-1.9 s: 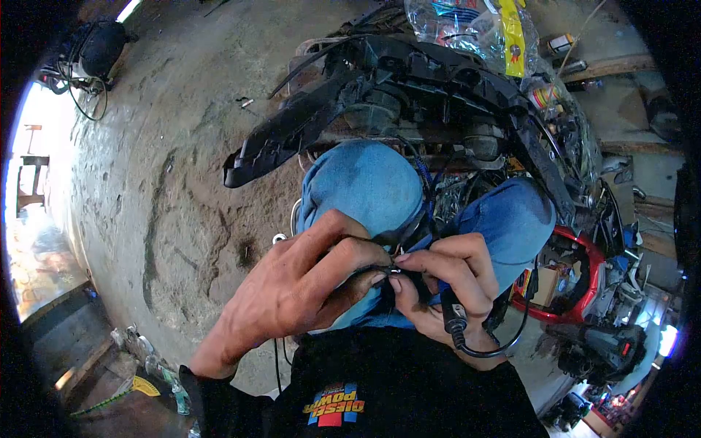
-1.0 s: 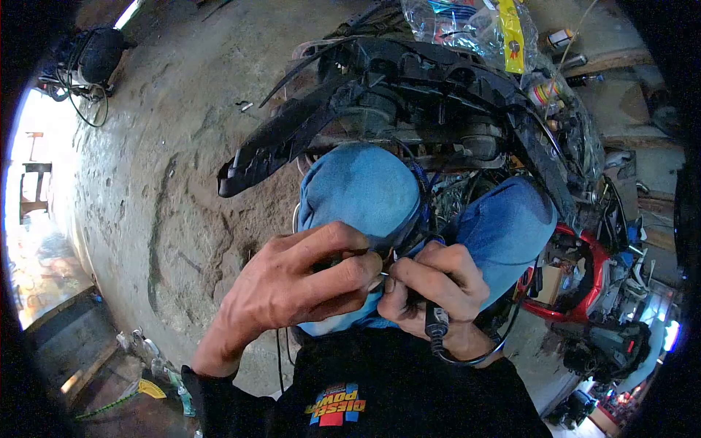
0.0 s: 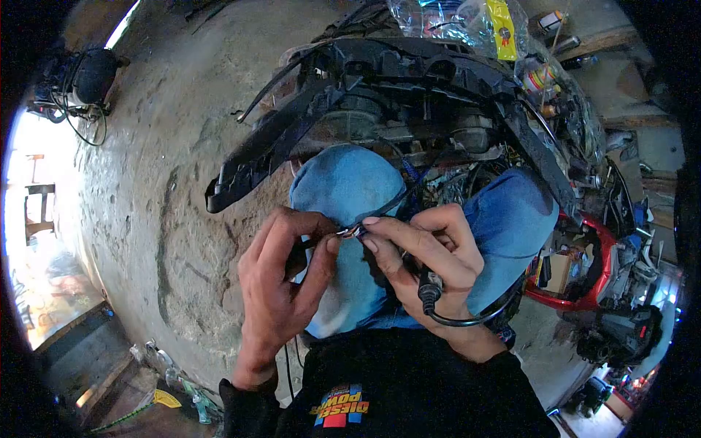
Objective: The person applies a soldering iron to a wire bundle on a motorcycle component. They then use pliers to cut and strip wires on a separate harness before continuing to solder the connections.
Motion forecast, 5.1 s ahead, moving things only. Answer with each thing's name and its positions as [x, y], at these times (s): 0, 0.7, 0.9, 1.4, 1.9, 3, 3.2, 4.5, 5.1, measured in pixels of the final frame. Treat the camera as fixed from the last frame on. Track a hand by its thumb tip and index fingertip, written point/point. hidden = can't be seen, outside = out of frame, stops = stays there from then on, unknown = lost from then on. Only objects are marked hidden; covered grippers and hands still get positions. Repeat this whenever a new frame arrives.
blue-handled soldering iron: [429, 278] [425, 279] [424, 278] [425, 245] [428, 248] [501, 298] [450, 309] [431, 303] [440, 302]
left hand: [329, 241]/[320, 228] [339, 250]/[327, 242] [337, 251]/[324, 243] [334, 252]/[327, 244] [335, 250]/[325, 241] [336, 253]/[332, 242] stops
right hand: [375, 243]/[374, 219] [372, 244]/[363, 228] [369, 244]/[360, 227] [382, 256]/[355, 229] [380, 251]/[356, 235] [520, 374]/[522, 332] [478, 358]/[489, 335] [444, 342]/[460, 336] [453, 345]/[476, 336]

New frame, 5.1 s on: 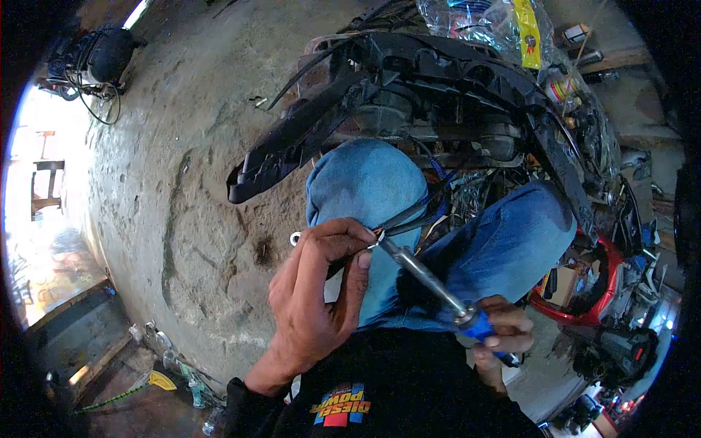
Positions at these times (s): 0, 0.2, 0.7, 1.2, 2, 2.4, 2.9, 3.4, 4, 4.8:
right hand: [463, 350]/[489, 344] [490, 336]/[488, 300] [487, 346]/[490, 305] [500, 333]/[493, 298] [497, 334]/[495, 299] [496, 335]/[495, 303] [498, 335]/[495, 300] [491, 343]/[497, 308] [486, 349]/[496, 314] [480, 346]/[494, 314]

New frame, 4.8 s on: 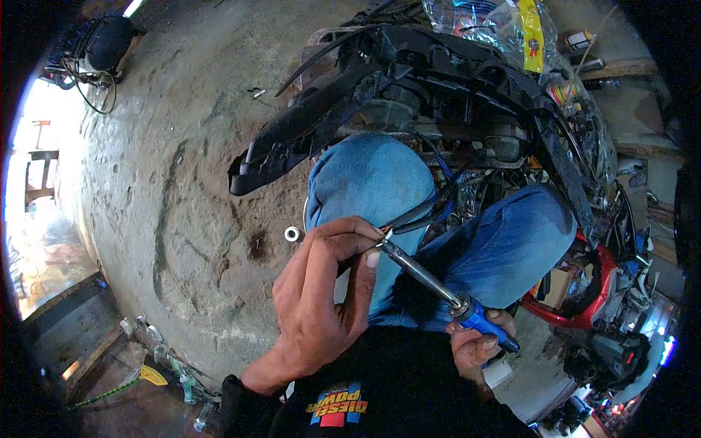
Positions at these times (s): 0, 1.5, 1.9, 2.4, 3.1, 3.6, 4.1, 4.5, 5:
right hand: [479, 346]/[493, 315] [482, 346]/[492, 312] [487, 347]/[493, 312] [486, 347]/[494, 312] [487, 341]/[488, 313] [470, 336]/[470, 317] [491, 335]/[490, 305] [494, 333]/[491, 299] [501, 325]/[493, 295]

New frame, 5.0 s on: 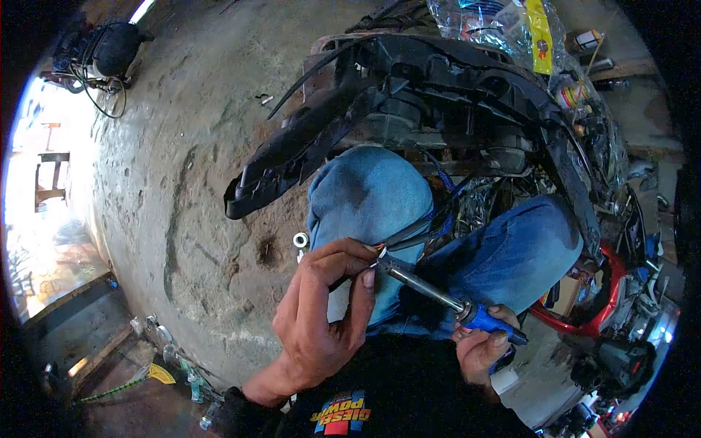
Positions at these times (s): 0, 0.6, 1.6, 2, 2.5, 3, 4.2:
blue-handled soldering iron: [458, 307] [458, 307] [457, 309] [457, 307] [456, 309] [456, 307] [459, 322]
left hand: [359, 268]/[357, 263] [363, 267]/[356, 259] [364, 270]/[355, 263] [362, 270]/[351, 263] [361, 270]/[352, 262] [360, 271]/[349, 262] [363, 273]/[342, 256]
right hand: [501, 340]/[495, 308] [502, 341]/[496, 308] [491, 344]/[496, 315] [497, 344]/[497, 313] [498, 345]/[497, 313] [497, 341]/[498, 311] [506, 349]/[509, 317]

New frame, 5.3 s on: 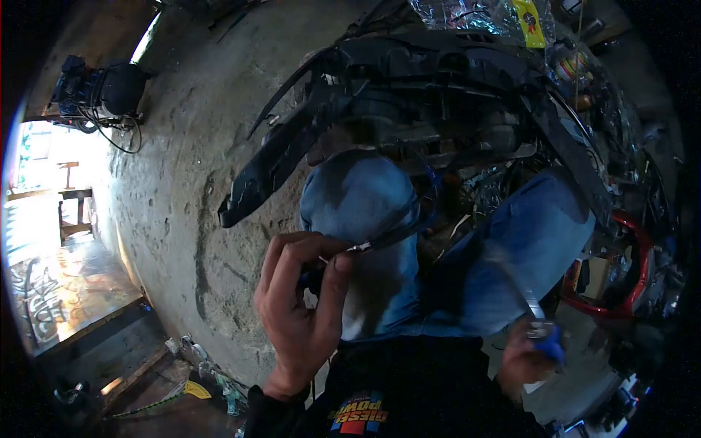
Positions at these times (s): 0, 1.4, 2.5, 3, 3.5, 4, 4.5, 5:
blue-handled soldering iron: [533, 310] [496, 287] [489, 330] [555, 311] [486, 316] [496, 301] [508, 287] [510, 286]
black-sleeved wire bundle: [390, 235] [394, 230] [408, 254] [409, 242] [399, 240] [407, 242] [410, 239] [416, 240]
left hand: [341, 256]/[334, 249] [342, 242]/[334, 239] [377, 292]/[374, 277] [367, 291]/[369, 280] [358, 273]/[371, 284] [365, 282]/[364, 284] [356, 279]/[356, 286] [367, 283]/[362, 282]
right hand: [564, 344]/[552, 312] [535, 362]/[534, 300] [524, 348]/[510, 328] [587, 347]/[587, 326] [524, 355]/[521, 323] [552, 333]/[545, 294] [564, 305]/[556, 272] [571, 303]/[558, 273]

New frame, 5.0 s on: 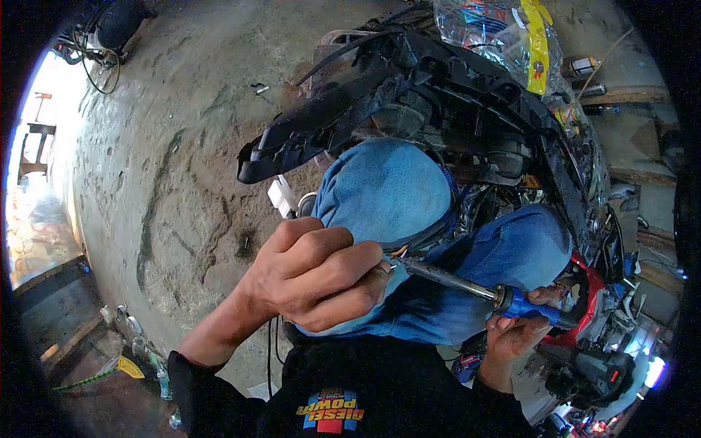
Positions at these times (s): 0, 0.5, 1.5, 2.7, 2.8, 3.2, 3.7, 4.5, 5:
blue-handled soldering iron: [493, 296] [494, 295] [560, 325] [500, 304] [498, 312] [524, 305] [601, 257] [533, 201] [527, 203]
black-sleeved wire bundle: [422, 240] [422, 241] [437, 289] stops
orange-handled scissors: hidden hidden [544, 334] [457, 313] [457, 311] [492, 342] [574, 319] [565, 217] [555, 186]
left hand: [374, 277]/[380, 275] [373, 279]/[379, 275] [464, 388]/[480, 348] [497, 322]/[487, 326] [495, 327]/[485, 326] [518, 325]/[510, 328] [594, 286]/[588, 294] [540, 223]/[535, 229] [535, 229]/[528, 232]
right hand: [549, 314]/[536, 290] [550, 314]/[536, 289] [554, 371]/[558, 341] [448, 324]/[454, 325] [446, 322]/[454, 322] [486, 338]/[490, 336] [565, 310]/[568, 303] [561, 225]/[567, 228] [557, 197]/[565, 194]

